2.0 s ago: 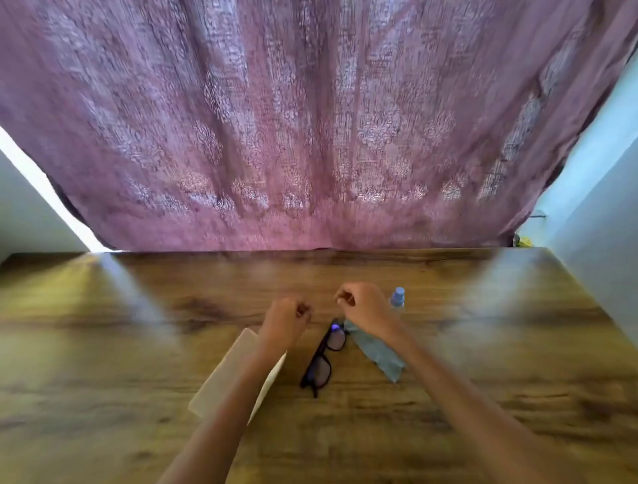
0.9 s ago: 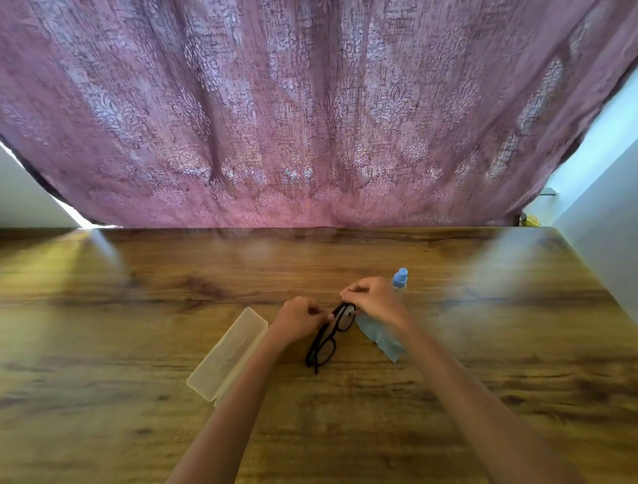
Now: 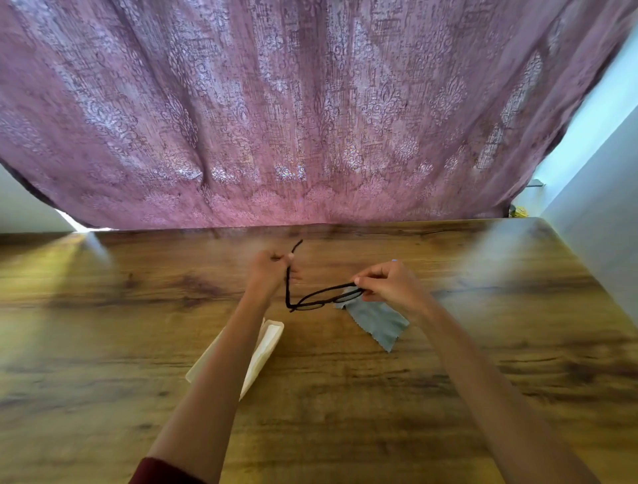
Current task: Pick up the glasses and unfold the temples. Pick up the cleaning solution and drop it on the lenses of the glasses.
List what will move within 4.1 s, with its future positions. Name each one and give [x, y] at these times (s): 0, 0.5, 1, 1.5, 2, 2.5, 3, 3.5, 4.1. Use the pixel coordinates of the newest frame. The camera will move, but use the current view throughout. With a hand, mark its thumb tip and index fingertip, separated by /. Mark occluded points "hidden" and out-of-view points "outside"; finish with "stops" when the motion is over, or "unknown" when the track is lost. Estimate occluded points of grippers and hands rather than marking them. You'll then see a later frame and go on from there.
black-framed glasses: [327, 300] [323, 298] [327, 283] [339, 254] [334, 223] [339, 227] [347, 234] stops
small clear bottle with blue cap: [390, 276] [390, 276] [390, 276] [390, 276] [390, 276] [394, 264] [345, 259] [345, 255] [336, 266]
left hand: [291, 254]/[293, 260] [276, 254]/[281, 258] [270, 257]/[273, 252] [297, 267]/[302, 252] [293, 243]/[297, 233] [297, 245]/[300, 237] [305, 252]/[310, 241] stops
right hand: [354, 280]/[351, 281] [344, 273]/[344, 278] [357, 251]/[356, 262] [366, 227]/[372, 240] [385, 277]/[400, 259] [386, 263]/[393, 239] [319, 270]/[330, 232] [319, 266]/[329, 226] [312, 279]/[318, 236]

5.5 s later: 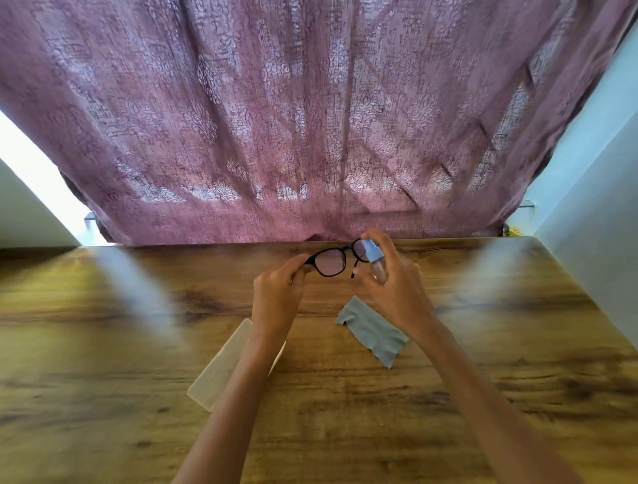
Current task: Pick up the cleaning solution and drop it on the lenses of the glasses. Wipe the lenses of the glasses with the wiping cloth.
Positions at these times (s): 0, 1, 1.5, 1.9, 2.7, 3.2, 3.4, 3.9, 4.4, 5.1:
black-framed glasses: [347, 250] [348, 249] [347, 249] [347, 250] [352, 252] [358, 250] [362, 248] [365, 249] [360, 249] [350, 245]
small clear bottle with blue cap: [377, 260] [408, 266] [416, 293] [416, 299] stops
grey wiping cloth: [373, 330] [373, 330] [373, 330] [373, 330] [361, 277] [349, 266] [347, 271] [340, 280] [337, 283] [342, 278]
left hand: [303, 269]/[308, 256] [305, 270]/[307, 257] [307, 271]/[308, 258] [306, 271]/[309, 257] [309, 273]/[315, 259] [315, 273]/[319, 257] [320, 271]/[328, 258] [319, 272]/[329, 256] [313, 272]/[323, 257] [304, 270]/[311, 253]
right hand: [354, 267]/[362, 234] [397, 268]/[403, 243] [404, 294]/[413, 288] [401, 312]/[422, 298] [361, 273]/[364, 262] [349, 270]/[351, 256] [343, 262]/[344, 252] [342, 264]/[343, 249] [337, 266]/[338, 252] [344, 276]/[342, 258]

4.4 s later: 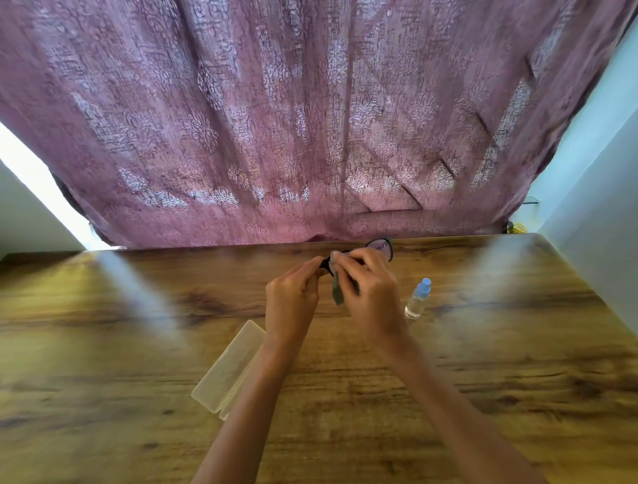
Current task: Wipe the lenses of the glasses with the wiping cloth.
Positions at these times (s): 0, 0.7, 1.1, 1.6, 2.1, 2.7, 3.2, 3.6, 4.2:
black-framed glasses: [361, 250] [352, 245] [356, 248] [357, 248] [356, 250] [355, 246] [352, 246] stops
left hand: [314, 273]/[324, 258] [305, 271]/[312, 253] [309, 270]/[318, 255] [313, 269]/[322, 257] [311, 270]/[318, 257] [309, 271]/[318, 254] [307, 269]/[316, 253] stops
right hand: [338, 266]/[339, 252] [345, 276]/[344, 258] [340, 262]/[339, 249] [334, 269]/[333, 256] [333, 275]/[330, 260] [332, 267]/[330, 255] [328, 271]/[327, 257] [347, 265]/[346, 255] [331, 276]/[329, 265]

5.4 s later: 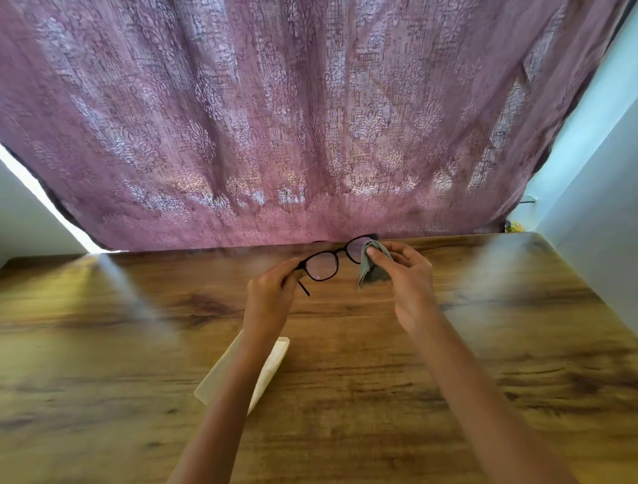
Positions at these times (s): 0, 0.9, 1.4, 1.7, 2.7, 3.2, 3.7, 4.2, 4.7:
grey wiping cloth: [372, 264] [365, 261] [362, 261] [365, 267] [359, 270] [356, 278] [359, 270] [353, 266] [352, 259]
left hand: [299, 273]/[302, 259] [336, 249]/[335, 250] [337, 243]/[339, 243] [333, 239]/[335, 240] [332, 242]/[333, 253] [326, 241]/[327, 241] [327, 244]/[328, 243] [330, 244]/[333, 246] [328, 245]/[332, 248]
right hand: [367, 251]/[375, 246] [365, 248]/[370, 236] [355, 252]/[356, 238] [358, 262]/[356, 247] [349, 259]/[348, 245] [350, 267]/[351, 257] [348, 263]/[350, 251] [341, 258]/[341, 245] [346, 253]/[347, 240]

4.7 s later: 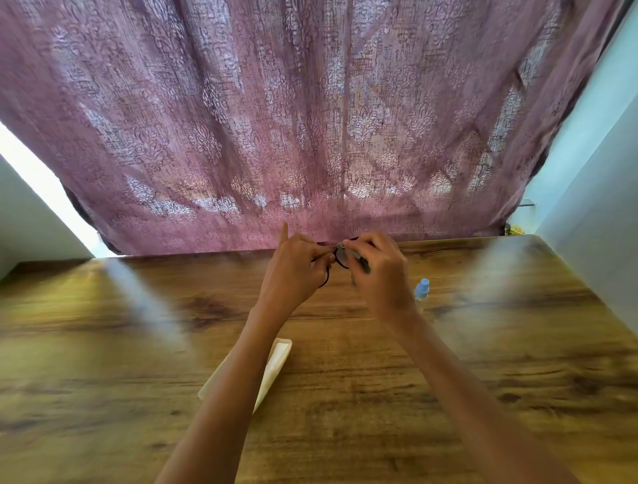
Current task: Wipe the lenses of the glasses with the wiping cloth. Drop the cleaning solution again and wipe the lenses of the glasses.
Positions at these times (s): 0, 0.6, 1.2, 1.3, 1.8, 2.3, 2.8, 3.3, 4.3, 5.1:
black-framed glasses: [335, 254] [334, 253] [333, 251] [336, 253] [334, 255] [329, 258] [326, 259] [330, 267] [323, 265] [340, 267]
small clear bottle with blue cap: [421, 296] [421, 296] [421, 296] [421, 296] [421, 296] [421, 296] [421, 296] [421, 296] hidden [403, 288]
grey wiping cloth: [353, 260] [363, 260] [362, 271] [356, 278] [357, 276] [367, 268] [364, 318] [371, 324] stops
left hand: [330, 247]/[333, 251] [330, 251]/[322, 265] [330, 250]/[328, 265] [332, 251]/[329, 267] [330, 252]/[331, 265] [323, 257]/[319, 269] [321, 259]/[325, 269] [326, 267]/[331, 265] [307, 249]/[303, 244] [305, 264]/[306, 258]
right hand: [347, 255]/[348, 242] [361, 247]/[362, 236] [364, 261]/[365, 251] [356, 271]/[356, 259] [354, 268]/[354, 255] [374, 254]/[375, 247] [371, 312]/[370, 309] [372, 245]/[357, 254] [383, 266]/[383, 262] [398, 290]/[402, 268]

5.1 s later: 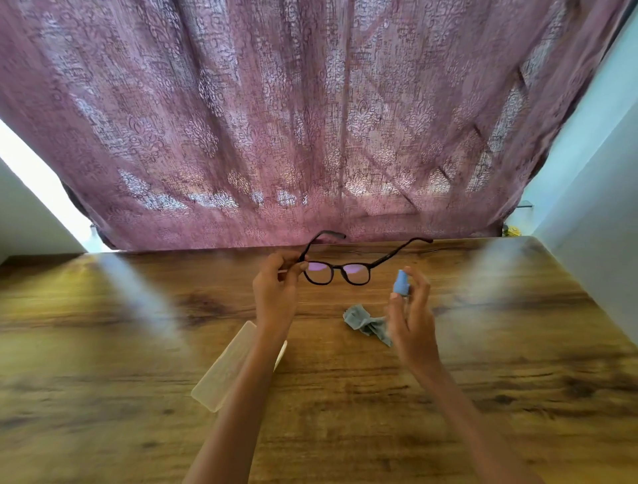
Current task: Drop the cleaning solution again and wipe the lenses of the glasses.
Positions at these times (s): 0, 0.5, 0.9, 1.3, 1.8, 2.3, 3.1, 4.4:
black-framed glasses: [337, 267] [347, 260] [351, 261] [353, 261] [346, 259] [347, 259] [344, 261] [341, 262]
small clear bottle with blue cap: [401, 291] [340, 283] [346, 282] [344, 279] [376, 268] [379, 272] [421, 292] [419, 307]
right hand: [395, 291]/[399, 269] [326, 287]/[324, 253] [332, 292]/[333, 249] [323, 293]/[329, 245] [349, 282]/[364, 242] [350, 285]/[364, 249] [408, 291]/[419, 279] [365, 333]/[370, 321]

